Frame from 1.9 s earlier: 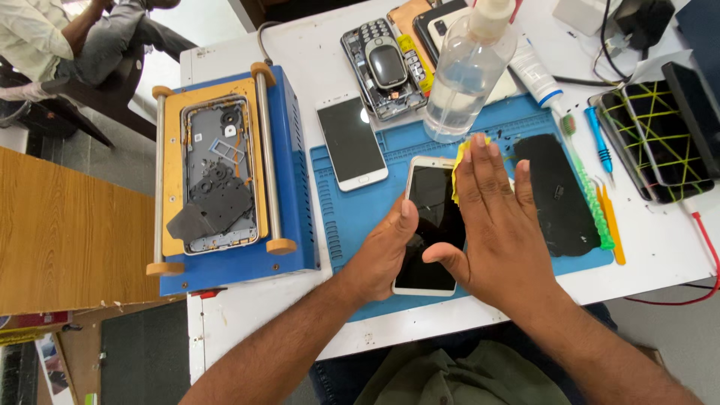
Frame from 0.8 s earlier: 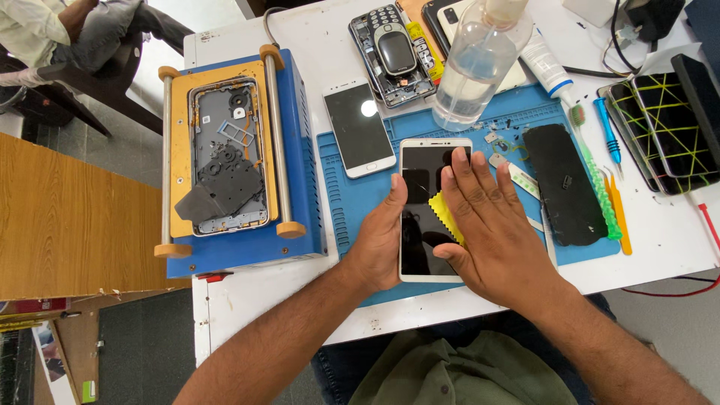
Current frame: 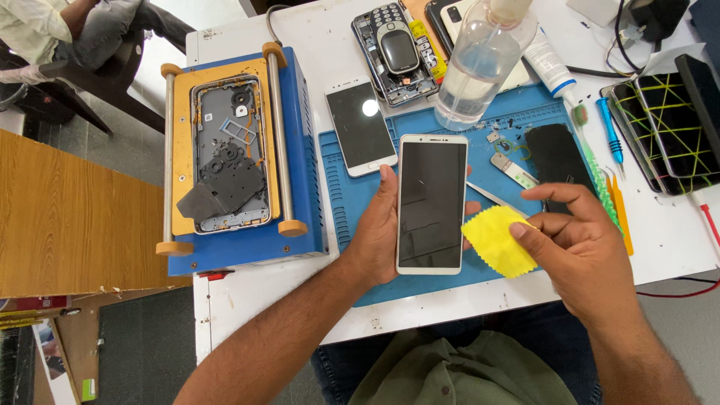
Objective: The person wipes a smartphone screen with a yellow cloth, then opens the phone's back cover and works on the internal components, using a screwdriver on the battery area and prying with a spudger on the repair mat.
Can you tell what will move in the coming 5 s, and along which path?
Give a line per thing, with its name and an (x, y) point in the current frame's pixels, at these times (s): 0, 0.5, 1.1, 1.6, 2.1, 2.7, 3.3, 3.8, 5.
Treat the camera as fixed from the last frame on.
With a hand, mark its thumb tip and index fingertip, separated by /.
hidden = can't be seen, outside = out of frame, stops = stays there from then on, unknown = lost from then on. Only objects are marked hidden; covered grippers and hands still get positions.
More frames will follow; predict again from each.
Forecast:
white-front smartphone: (432, 204) (445, 218) (435, 206) stops
yellow cloth: (501, 240) (498, 235) (539, 229) (421, 237) (420, 230) (411, 256) (421, 247) (522, 231) (437, 264)
left hand: (382, 161)/(456, 163) (402, 179)/(466, 189) (385, 165)/(456, 161) (391, 168)/(455, 164) (398, 171)/(461, 172) (395, 170)/(452, 167) (401, 175)/(459, 176) (400, 170)/(457, 171) (397, 167)/(454, 165)
right hand: (518, 230)/(522, 200) (501, 241)/(496, 207) (522, 237)/(540, 235) (428, 250)/(419, 229) (430, 241)/(419, 226) (419, 265)/(407, 250) (435, 254)/(421, 238) (515, 232)/(513, 221) (439, 282)/(434, 265)

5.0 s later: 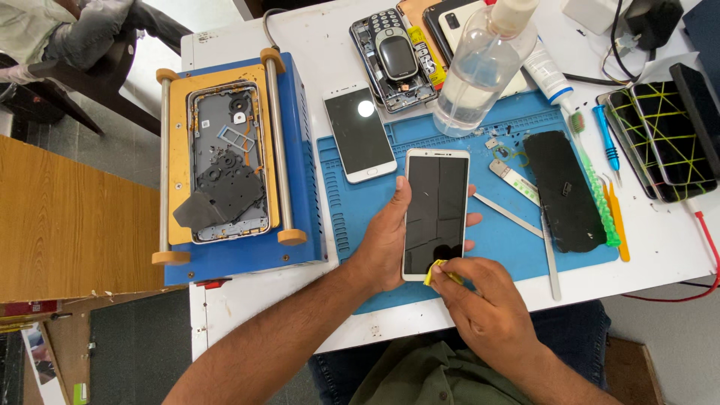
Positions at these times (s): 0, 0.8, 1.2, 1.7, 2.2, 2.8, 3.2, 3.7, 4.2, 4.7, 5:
white-front smartphone: (435, 214) (441, 223) (447, 230) (451, 234) (452, 238) (452, 235) (441, 210) (439, 213) (447, 221) (432, 201) (447, 227)
yellow cloth: (438, 272) (439, 220) (470, 185) (459, 186) (510, 205) (478, 189) (438, 233) (448, 229) (495, 179) (461, 257) (493, 193)
left hand: (397, 176)/(453, 173) (395, 178)/(470, 197) (405, 204)/(470, 204) (443, 229)/(473, 202) (465, 246)/(480, 207) (430, 216)/(475, 200) (392, 182)/(452, 190) (394, 183)/(452, 191) (422, 191)/(466, 185) (401, 172)/(449, 167) (420, 192)/(478, 197)
right hand: (440, 291)/(434, 273) (448, 229)/(442, 224) (460, 194)/(473, 155) (453, 185)/(452, 169) (505, 206)/(486, 181) (461, 190)/(474, 177) (427, 244)/(485, 131) (430, 235)/(484, 143) (487, 169)/(480, 163) (453, 274)/(499, 183) (482, 193)/(484, 169)

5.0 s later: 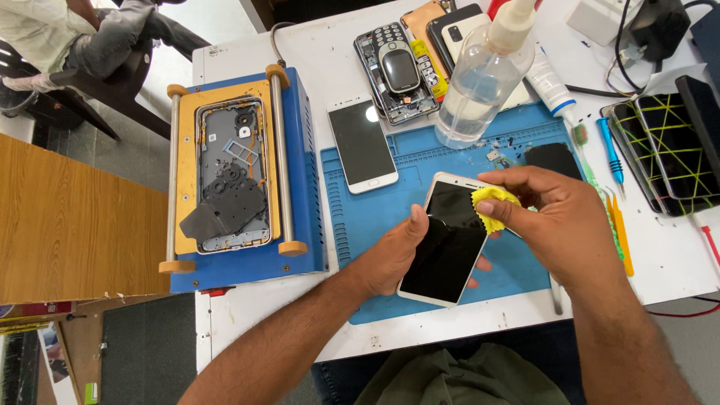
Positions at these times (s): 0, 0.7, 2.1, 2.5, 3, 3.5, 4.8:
white-front smartphone: (446, 240) (447, 236) (440, 218) (434, 231) (433, 244) (437, 236) (436, 218)
yellow cloth: (493, 206) (491, 190) (463, 270) (623, 168) (562, 140) stops
left hand: (418, 205)/(478, 209) (400, 199)/(474, 203) (398, 183)/(455, 181) (391, 191)/(459, 188) (399, 209)/(442, 191) (417, 230)/(420, 169) (431, 223)/(392, 161)
right hand: (481, 206)/(484, 182) (473, 191)/(469, 164) (454, 286)/(493, 195) (614, 175)/(609, 154) (590, 174)/(607, 138) (437, 321)/(445, 250) (458, 284)/(466, 231)

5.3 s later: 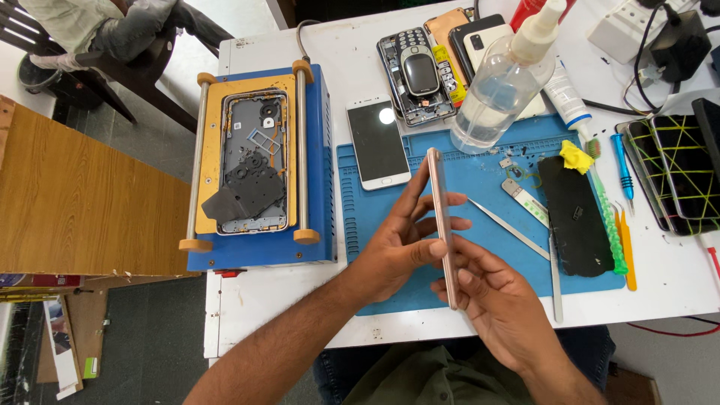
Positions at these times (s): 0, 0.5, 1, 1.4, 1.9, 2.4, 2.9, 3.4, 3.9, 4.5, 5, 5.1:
white-front smartphone: (442, 227) (433, 215) (435, 218) (437, 221) (448, 227) (457, 238) (452, 233) (455, 221) (457, 229) (452, 223) (434, 210) (433, 210)
left hand: (440, 242)/(427, 160) (448, 226)/(416, 159) (453, 233)/(421, 159) (450, 232)/(423, 165) (463, 252)/(440, 174) (471, 283)/(462, 188) (470, 277)/(457, 184) (461, 276)/(464, 188) (448, 278)/(483, 201) (468, 242)/(450, 164) (454, 229)/(427, 157) (454, 229)/(427, 157)
right hand: (464, 273)/(449, 244) (459, 293)/(459, 243) (458, 295)/(456, 246) (458, 303)/(458, 252) (462, 289)/(459, 257) (522, 222)/(509, 179) (478, 244)/(487, 179) (504, 213)/(499, 200) (516, 227)/(511, 216) (482, 258)/(490, 202) (443, 282)/(440, 238) (440, 285)/(439, 240)

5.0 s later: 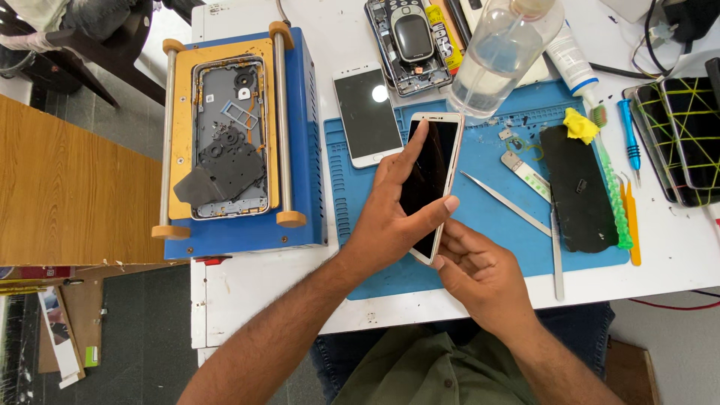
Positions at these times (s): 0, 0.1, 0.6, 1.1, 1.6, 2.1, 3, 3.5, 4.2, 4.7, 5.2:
white-front smartphone: (431, 186) (430, 185) (416, 172) (453, 204) (436, 238) (442, 242) (429, 206) (438, 184) (435, 186) (415, 185) (448, 195)
rose-gold phone back cover: hidden hidden hidden hidden hidden hidden hidden hidden (472, 175) (423, 185) (449, 193)
left hand: (452, 206)/(423, 128) (453, 205)/(423, 129) (423, 172)/(396, 128) (453, 267)/(457, 155) (441, 256)/(465, 196) (442, 250)/(475, 198) (439, 225)/(438, 147) (462, 244)/(411, 129) (439, 197)/(412, 127) (406, 166)/(436, 168) (402, 161)/(443, 162)
right hand: (441, 261)/(438, 216) (438, 264)/(436, 218) (442, 249)/(449, 191) (515, 205)/(493, 180) (489, 239)/(465, 205) (493, 237)/(466, 225) (473, 246)/(459, 188) (469, 212)/(464, 165) (445, 228)/(440, 195) (441, 243)/(407, 200) (473, 239)/(465, 165)

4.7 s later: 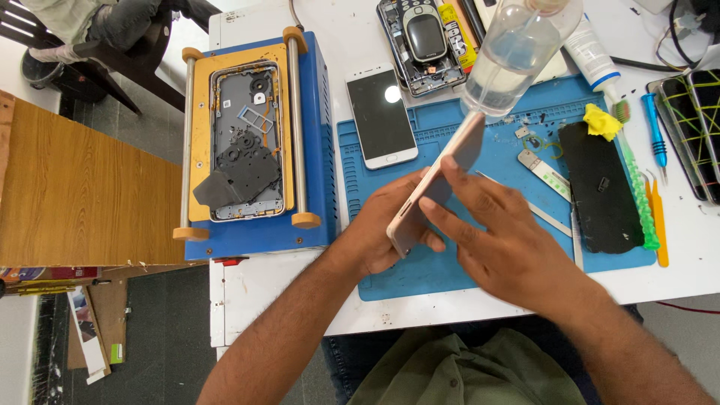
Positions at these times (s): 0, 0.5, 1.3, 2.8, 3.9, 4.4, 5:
white-front smartphone: (431, 186) (464, 196) (433, 180) (468, 188) (436, 179) (428, 180) (400, 168)
rose-gold phone back cover: (439, 186) (466, 194) (436, 179) (485, 190) (445, 171) (465, 167) (560, 175)
left hand: (421, 167)/(452, 169) (417, 162)/(459, 162) (406, 159)/(441, 150) (493, 250)/(446, 129) (454, 209)/(422, 129) (429, 203)/(441, 155) (400, 187)/(411, 131)
right hand: (458, 245)/(423, 202) (491, 241)/(481, 165) (435, 256)/(439, 185) (481, 167)/(480, 115) (457, 237)/(469, 168) (468, 241)/(472, 178) (582, 235)/(592, 194)

